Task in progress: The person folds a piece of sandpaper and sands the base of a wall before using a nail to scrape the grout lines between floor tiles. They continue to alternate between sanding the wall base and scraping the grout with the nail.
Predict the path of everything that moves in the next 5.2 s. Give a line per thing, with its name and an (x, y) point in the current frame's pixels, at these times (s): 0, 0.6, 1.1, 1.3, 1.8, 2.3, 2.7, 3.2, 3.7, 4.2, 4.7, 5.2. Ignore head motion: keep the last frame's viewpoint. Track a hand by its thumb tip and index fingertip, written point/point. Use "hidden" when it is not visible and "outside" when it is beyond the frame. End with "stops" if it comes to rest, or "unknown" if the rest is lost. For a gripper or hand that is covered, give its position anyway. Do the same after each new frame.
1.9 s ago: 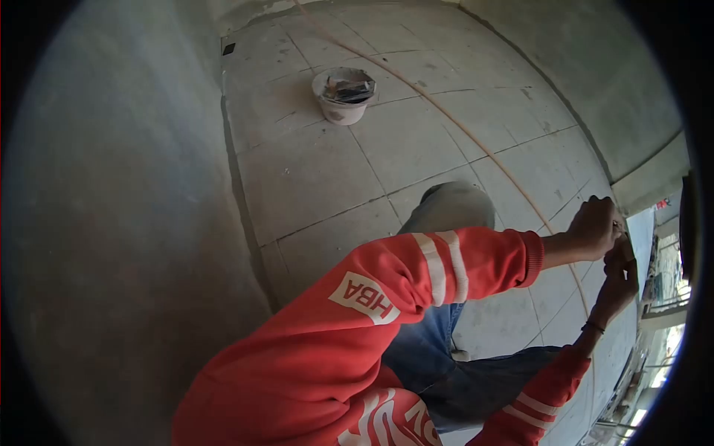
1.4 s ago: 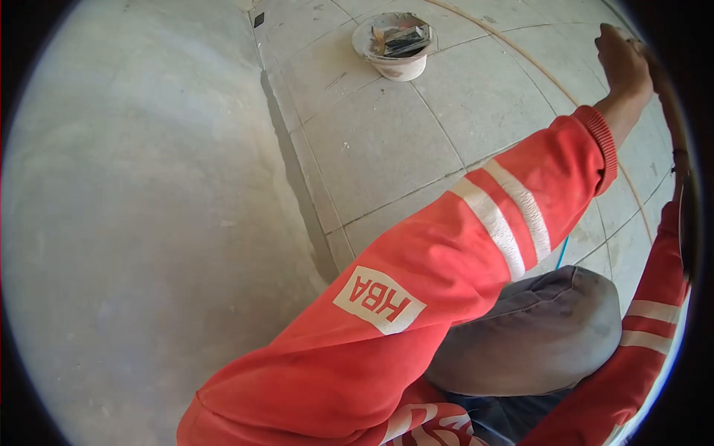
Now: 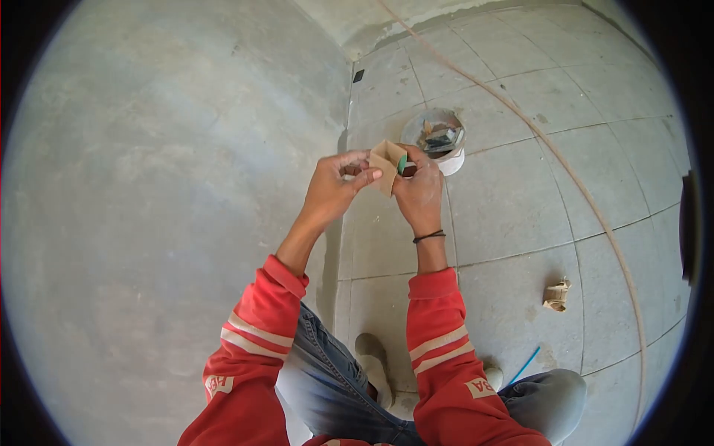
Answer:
folded brown sandpaper: (386, 166) (364, 166) (383, 173) (356, 177) (344, 197) (337, 252) (327, 257) (329, 256) (339, 226) (284, 205) stops
left hand: (379, 173)/(375, 160) (355, 164)/(354, 156) (371, 156)/(378, 157) (341, 160)/(351, 164) (299, 254)/(284, 208) (327, 291)/(341, 270) (327, 276)/(334, 253) (374, 269)/(377, 255) (341, 241)/(339, 225) (281, 213)/(277, 202) stops
right hand: (389, 164)/(391, 157) (376, 159)/(380, 158) (384, 161)/(394, 168) (354, 166)/(364, 171) (348, 191)/(352, 199) (339, 247)/(343, 253) (330, 254)/(334, 257) (332, 254)/(335, 257) (341, 222)/(341, 222) (292, 204)/(290, 206) stops

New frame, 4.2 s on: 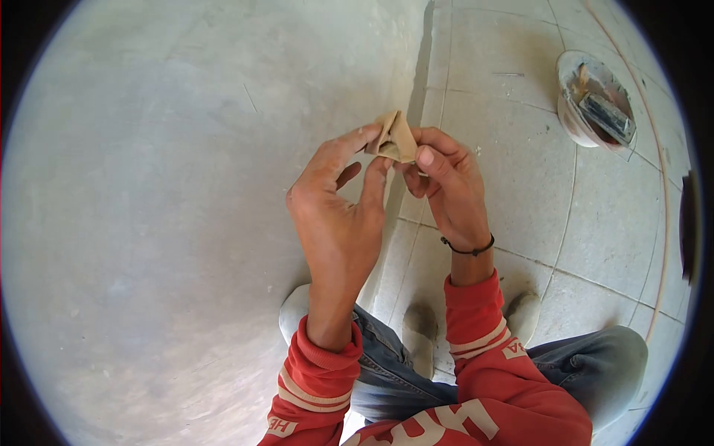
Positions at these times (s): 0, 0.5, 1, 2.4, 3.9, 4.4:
folded brown sandpaper: (394, 138) (396, 147) (393, 149) (411, 164) (421, 139) (397, 144)
left hand: (384, 161)/(373, 126) (378, 152)/(377, 138) (376, 155)/(377, 138) (390, 147)/(384, 138) (424, 158)/(401, 128) (390, 155)/(388, 135)
right hand: (422, 145)/(403, 139) (419, 138)/(415, 138) (416, 145)/(409, 137) (427, 142)/(413, 141) (429, 137)/(426, 138) (405, 162)/(407, 141)

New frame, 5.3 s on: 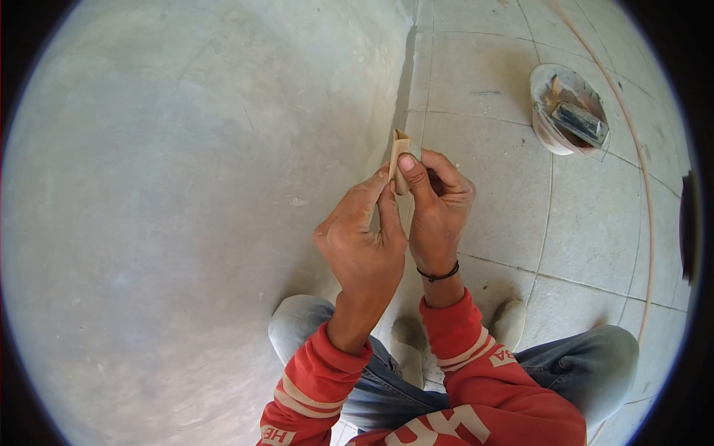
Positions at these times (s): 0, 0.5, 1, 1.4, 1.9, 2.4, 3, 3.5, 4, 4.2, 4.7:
folded brown sandpaper: (402, 158) (350, 156) (335, 156) (346, 158) (350, 161) (362, 156) (364, 160) (369, 160) (412, 166) (396, 174) (399, 201)
left hand: (390, 186)/(383, 165) (350, 164)/(354, 160) (347, 169)/(342, 164) (352, 164)/(354, 159) (342, 161)/(360, 167) (353, 165)/(360, 164) (359, 166)/(357, 150) (360, 170)/(362, 156) (385, 172)/(376, 164) (388, 179)/(383, 180) (382, 171)/(389, 172)
right hand: (403, 155)/(402, 155) (379, 181)/(374, 154) (367, 179)/(366, 161) (372, 176)/(375, 165) (378, 174)/(375, 164) (373, 169)/(377, 160) (376, 164)/(374, 155) (372, 170)/(373, 158) (420, 156)/(403, 145) (412, 164)/(390, 152) (404, 181)/(389, 173)

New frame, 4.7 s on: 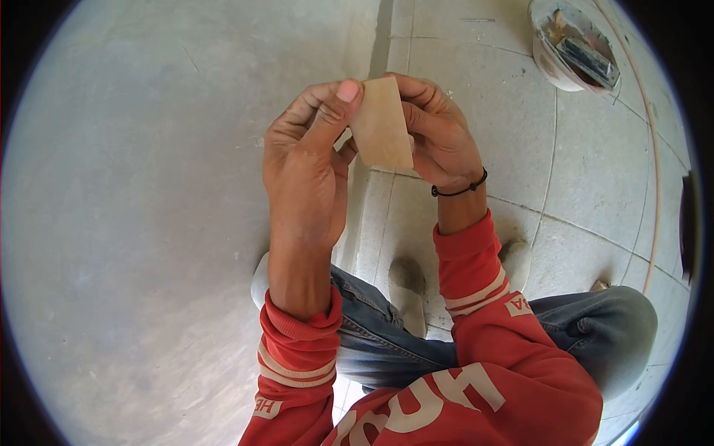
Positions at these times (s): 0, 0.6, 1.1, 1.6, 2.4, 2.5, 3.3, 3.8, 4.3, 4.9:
folded brown sandpaper: (380, 123) (372, 163) (374, 152) (362, 154) (355, 202) (359, 179) (347, 213) (345, 232) (345, 227) (348, 240)
left hand: (350, 81)/(363, 86) (491, 341)/(515, 300) (458, 367)/(483, 324) (458, 385)/(481, 353) (461, 369)/(484, 339) (458, 373)/(482, 342) (459, 375)/(485, 342) (460, 383)/(486, 348) (462, 374)/(478, 335) (459, 379)/(482, 343)
right hand: (385, 97)/(364, 90) (377, 158)/(379, 158) (380, 147)/(381, 148) (367, 153)/(369, 154) (360, 199)/(361, 199) (363, 181)/(364, 182) (351, 212)/(353, 210) (347, 230)/(348, 227) (349, 227)/(351, 227) (351, 236)/(353, 238)

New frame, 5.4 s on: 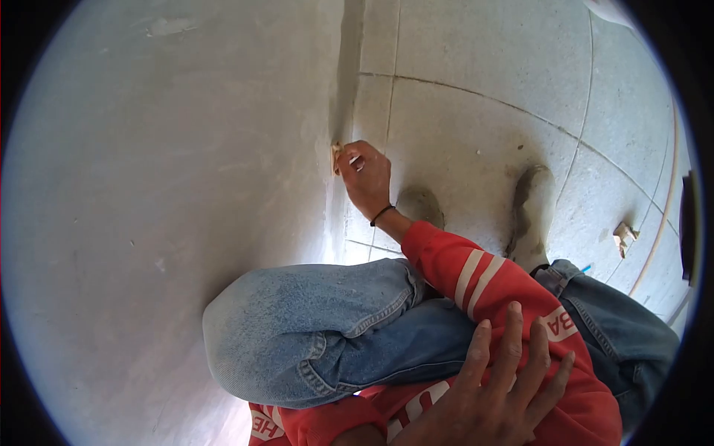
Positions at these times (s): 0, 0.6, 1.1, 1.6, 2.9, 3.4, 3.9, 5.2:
folded brown sandpaper: (337, 158) (339, 179) (340, 178) (338, 155) (329, 132) (326, 138) (329, 119) (334, 46)
left hand: (545, 407)/(572, 357) (545, 409)/(573, 362) (548, 403)/(570, 354) (545, 414)/(568, 366) (539, 425)/(572, 380) (540, 428)/(575, 375) (534, 440)/(573, 384) (533, 438)/(575, 383)
right hand: (342, 160)/(346, 166) (344, 169)/(346, 175) (340, 164)/(347, 175) (342, 145)/(344, 148) (335, 125)/(338, 127) (331, 127)/(335, 128) (335, 119)/(335, 120) (341, 45)/(345, 50)

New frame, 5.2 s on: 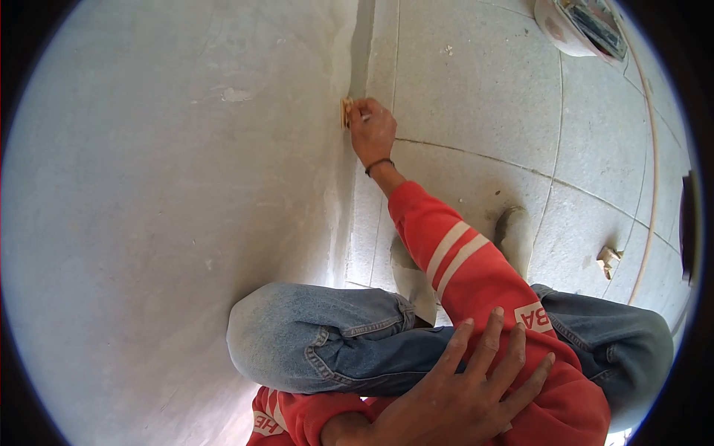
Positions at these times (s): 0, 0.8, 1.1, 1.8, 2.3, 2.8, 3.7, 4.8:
folded brown sandpaper: (346, 113) (348, 213) (349, 172) (338, 195) (340, 147) (338, 185) (338, 173) (337, 186)
left hand: (519, 408)/(544, 349) (523, 396)/(547, 351) (519, 410)/(546, 366) (518, 401)/(547, 357) (520, 414)/(549, 370) (522, 408)/(550, 365) (516, 397)/(540, 345) (516, 396)/(542, 346)
right hand: (351, 112)/(354, 116) (355, 200)/(356, 203) (355, 172)/(355, 176) (343, 194)/(344, 195) (346, 146)/(346, 149) (343, 178)/(343, 178) (344, 166)/(344, 169) (343, 176)/(343, 179)

